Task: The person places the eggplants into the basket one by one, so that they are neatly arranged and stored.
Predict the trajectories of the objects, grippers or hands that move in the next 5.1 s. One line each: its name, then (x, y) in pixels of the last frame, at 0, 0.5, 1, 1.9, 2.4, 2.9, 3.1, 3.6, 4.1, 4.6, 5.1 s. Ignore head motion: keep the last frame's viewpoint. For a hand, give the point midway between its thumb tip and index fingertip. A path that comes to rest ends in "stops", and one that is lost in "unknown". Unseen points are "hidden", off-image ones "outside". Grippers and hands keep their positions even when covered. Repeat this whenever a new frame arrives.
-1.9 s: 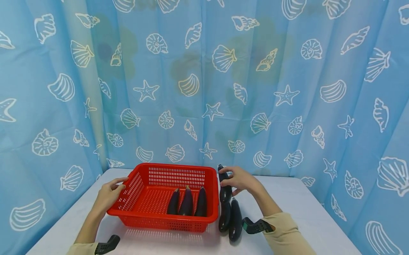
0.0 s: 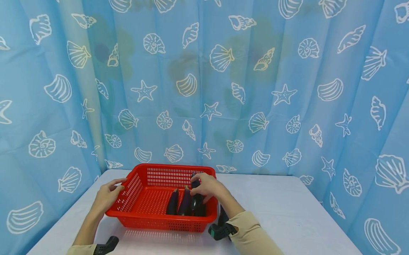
dark purple eggplant: (196, 193) (195, 198) stops
right hand: (194, 185) (192, 189) (193, 191) (193, 193) (194, 193) (196, 190) (196, 188) (202, 182) (211, 180) (218, 182) (225, 189)

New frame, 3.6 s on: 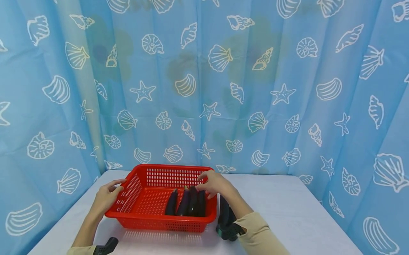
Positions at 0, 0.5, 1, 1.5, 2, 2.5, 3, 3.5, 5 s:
dark purple eggplant: (234, 211) (234, 211) (234, 211) (234, 211) (234, 211) (234, 211) (234, 211) (235, 221) (236, 221)
right hand: (201, 182) (211, 180) (218, 182) (225, 189) (230, 196) (232, 203) (232, 207) (233, 207) (235, 209)

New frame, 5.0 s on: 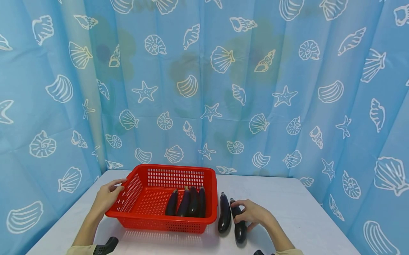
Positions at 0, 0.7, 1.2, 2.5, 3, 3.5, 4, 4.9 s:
dark purple eggplant: (239, 221) (241, 220) (243, 217) (241, 203) (239, 197) (234, 195) (230, 193) (222, 191)
right hand: (235, 210) (237, 209) (239, 206) (238, 193) (235, 187) (230, 185) (226, 183) (218, 181)

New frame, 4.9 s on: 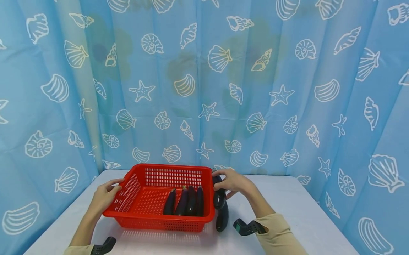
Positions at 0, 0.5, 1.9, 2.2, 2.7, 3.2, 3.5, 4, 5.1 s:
dark purple eggplant: (219, 190) (212, 189) (188, 193) (186, 195) (181, 198) (177, 199) (176, 200) (175, 201) (174, 202)
right hand: (215, 180) (209, 180) (186, 185) (184, 186) (180, 187) (176, 189) (175, 190) stops

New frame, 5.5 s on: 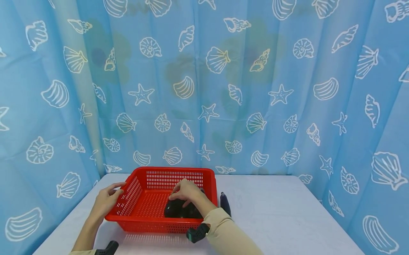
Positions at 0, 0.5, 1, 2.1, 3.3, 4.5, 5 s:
right hand: (175, 194) (179, 190) (185, 184) (209, 180) (223, 189) (224, 199) (224, 199)

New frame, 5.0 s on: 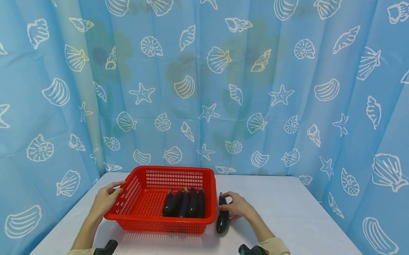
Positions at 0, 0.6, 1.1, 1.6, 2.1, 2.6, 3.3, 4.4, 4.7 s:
dark purple eggplant: (223, 213) (225, 213) (226, 211) (228, 207) (229, 201) (227, 195) (219, 189) (200, 191) (197, 192)
right hand: (223, 199) (225, 198) (226, 197) (228, 193) (229, 188) (227, 181) (218, 176) (201, 178) (197, 179)

